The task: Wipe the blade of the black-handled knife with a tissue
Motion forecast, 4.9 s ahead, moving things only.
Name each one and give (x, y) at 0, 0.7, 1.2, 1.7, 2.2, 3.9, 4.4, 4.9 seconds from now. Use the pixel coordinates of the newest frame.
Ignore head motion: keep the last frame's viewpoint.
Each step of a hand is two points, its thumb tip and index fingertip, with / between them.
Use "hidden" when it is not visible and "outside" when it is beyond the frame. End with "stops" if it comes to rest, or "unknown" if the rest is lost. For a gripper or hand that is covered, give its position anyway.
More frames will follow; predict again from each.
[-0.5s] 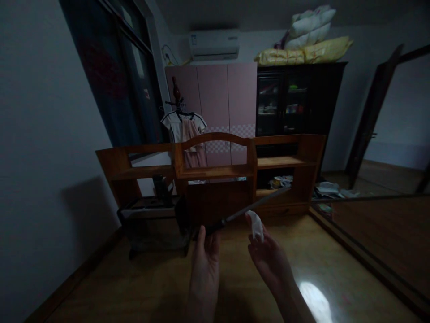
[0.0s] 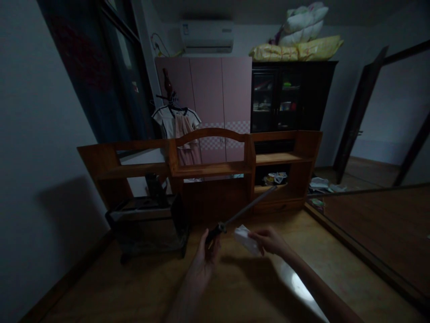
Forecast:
black-handled knife: (238, 215) (226, 219) (227, 223) (229, 223) (231, 224) (247, 233) (240, 228) (247, 235)
white tissue: (247, 240) (244, 252) (245, 253) (252, 233) (253, 236) (244, 228) (245, 235) (241, 233)
left hand: (209, 233)/(214, 233) (204, 235)/(207, 234) (204, 238)/(207, 236) (205, 238)/(208, 237) (206, 241)/(209, 240) (239, 259)/(239, 253) (236, 254)/(237, 250) (238, 263)/(235, 254)
right hand: (251, 233)/(256, 246) (255, 244)/(247, 236) (248, 244)/(249, 236) (257, 227)/(254, 226) (260, 227)/(259, 228) (246, 239)/(242, 236) (248, 243)/(245, 247) (244, 240)/(243, 232)

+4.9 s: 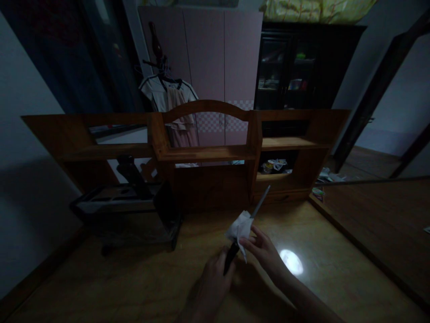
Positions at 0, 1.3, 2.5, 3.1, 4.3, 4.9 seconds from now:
black-handled knife: (247, 230) (253, 231) (252, 234) (253, 235) (248, 232) (256, 238)
white tissue: (241, 230) (259, 217) (264, 213) (262, 216) (247, 226) (273, 211)
left hand: (235, 262)/(231, 249) (244, 262)/(245, 256) (242, 259)/(240, 251) (238, 262)/(238, 250) (241, 257)/(240, 249) (243, 263)/(240, 254)
right hand: (243, 239)/(242, 228) (266, 219)/(258, 220) (267, 218)/(260, 213) (266, 219)/(258, 218) (251, 231)/(245, 224) (276, 212)/(271, 207)

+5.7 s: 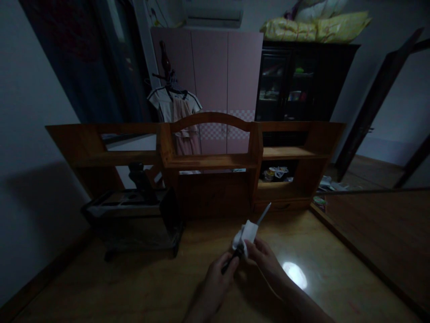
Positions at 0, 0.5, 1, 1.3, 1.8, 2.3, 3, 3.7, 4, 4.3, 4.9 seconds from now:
black-handled knife: (247, 238) (249, 238) (256, 245) (260, 247) (249, 237) (246, 239) (245, 232) (242, 235) (233, 233) (245, 235) (255, 242)
white tissue: (246, 236) (250, 234) (276, 217) (285, 217) (248, 233) (246, 235) (249, 237) (245, 242) (246, 238) (243, 236) (272, 218)
left hand: (237, 259)/(238, 263) (234, 257)/(240, 266) (242, 264)/(242, 260) (242, 270)/(242, 261) (237, 257)/(241, 265) (230, 255)/(239, 266) (235, 259)/(235, 255) (233, 260)/(231, 252) (227, 255)/(226, 252) (233, 261)/(233, 253) (238, 265)/(241, 271)
right hand: (249, 241)/(243, 241) (252, 239)/(246, 239) (278, 220)/(273, 220) (287, 217)/(281, 216) (252, 239)/(245, 238) (247, 247)/(241, 249) (248, 247)/(244, 250) (243, 249)/(242, 259) (248, 245)/(245, 255) (250, 239)/(241, 240) (276, 220)/(272, 211)

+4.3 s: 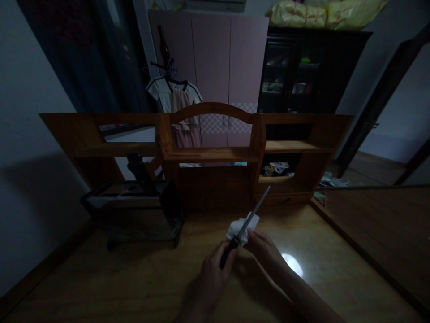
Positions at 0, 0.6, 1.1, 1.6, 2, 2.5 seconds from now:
black-handled knife: (245, 227) (255, 234) (250, 229) (254, 236) (261, 239) (249, 237)
white tissue: (243, 228) (273, 211) (247, 226) (267, 218) (286, 211) (265, 224)
left hand: (232, 252)/(232, 245) (238, 256)/(240, 262) (235, 251)/(239, 254) (240, 255)/(243, 262) (246, 259)/(247, 262) (231, 255)/(233, 251)
right hand: (250, 232)/(241, 232) (277, 214)/(272, 205) (251, 234)/(244, 229) (266, 221)/(260, 220) (283, 212)/(279, 211) (263, 225)/(259, 229)

